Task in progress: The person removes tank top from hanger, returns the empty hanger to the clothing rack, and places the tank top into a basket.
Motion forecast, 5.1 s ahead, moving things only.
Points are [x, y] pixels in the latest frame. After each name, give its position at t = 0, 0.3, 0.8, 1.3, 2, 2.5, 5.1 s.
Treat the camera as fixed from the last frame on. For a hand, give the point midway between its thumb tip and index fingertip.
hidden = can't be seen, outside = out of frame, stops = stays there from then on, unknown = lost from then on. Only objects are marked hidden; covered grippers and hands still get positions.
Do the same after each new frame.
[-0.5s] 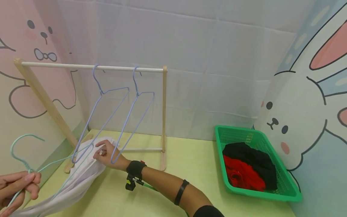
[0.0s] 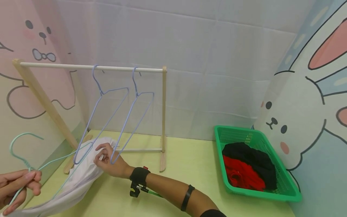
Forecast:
white tank top: [79, 180] [79, 180] [80, 177] [80, 177] [84, 175] [86, 175] hidden
mint green wire hanger: [41, 180] [42, 179] [43, 176] [42, 170] [43, 167] [46, 166] [49, 160]
left hand: [33, 177] [34, 177] [36, 171] [37, 163] [39, 159] [44, 158] [43, 151]
right hand: [95, 156] [90, 165] [75, 190] [67, 204] [60, 211] [52, 212] unknown

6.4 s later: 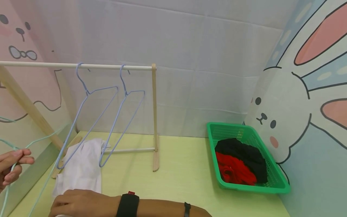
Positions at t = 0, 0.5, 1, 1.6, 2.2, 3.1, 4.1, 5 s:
white tank top: [79, 177] [74, 177] [74, 183] [74, 183] [75, 182] [79, 176] [83, 173] [87, 171]
mint green wire hanger: [30, 165] [26, 164] [22, 164] [22, 165] [21, 164] [25, 161] [28, 159] [31, 157]
left hand: [25, 152] [20, 151] [15, 151] [16, 152] [15, 151] [18, 149] [22, 147] [25, 143]
right hand: outside [74, 194] [73, 190] [71, 193] [73, 194] [78, 189] [87, 179] [92, 177]

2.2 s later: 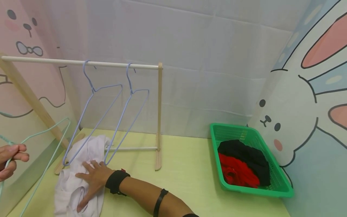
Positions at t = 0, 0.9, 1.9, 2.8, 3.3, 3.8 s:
white tank top: [78, 179] [82, 174] [86, 170] [90, 169] [94, 169] [100, 170]
mint green wire hanger: [27, 160] [30, 157] [34, 155] [37, 153] [39, 150] [43, 146]
left hand: [21, 147] [24, 145] [28, 143] [31, 140] [33, 135] [39, 133]
right hand: [75, 191] [80, 186] [90, 177] [95, 175] [101, 172] [106, 170]

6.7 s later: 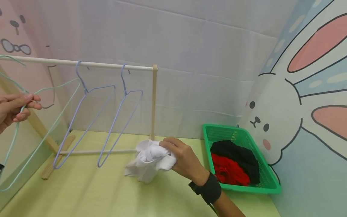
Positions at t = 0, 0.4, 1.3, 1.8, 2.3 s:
white tank top: [151, 160] [162, 155] [182, 135] [188, 127] hidden
mint green wire hanger: [37, 116] [40, 111] [48, 105] [53, 106] hidden
left hand: [33, 99] [37, 92] [48, 88] [53, 91] unknown
right hand: [160, 154] [171, 148] [190, 127] [198, 117] unknown

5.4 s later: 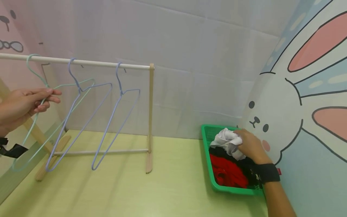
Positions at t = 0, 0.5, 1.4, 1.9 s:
right hand: [236, 139] [235, 142] [234, 147] [232, 151]

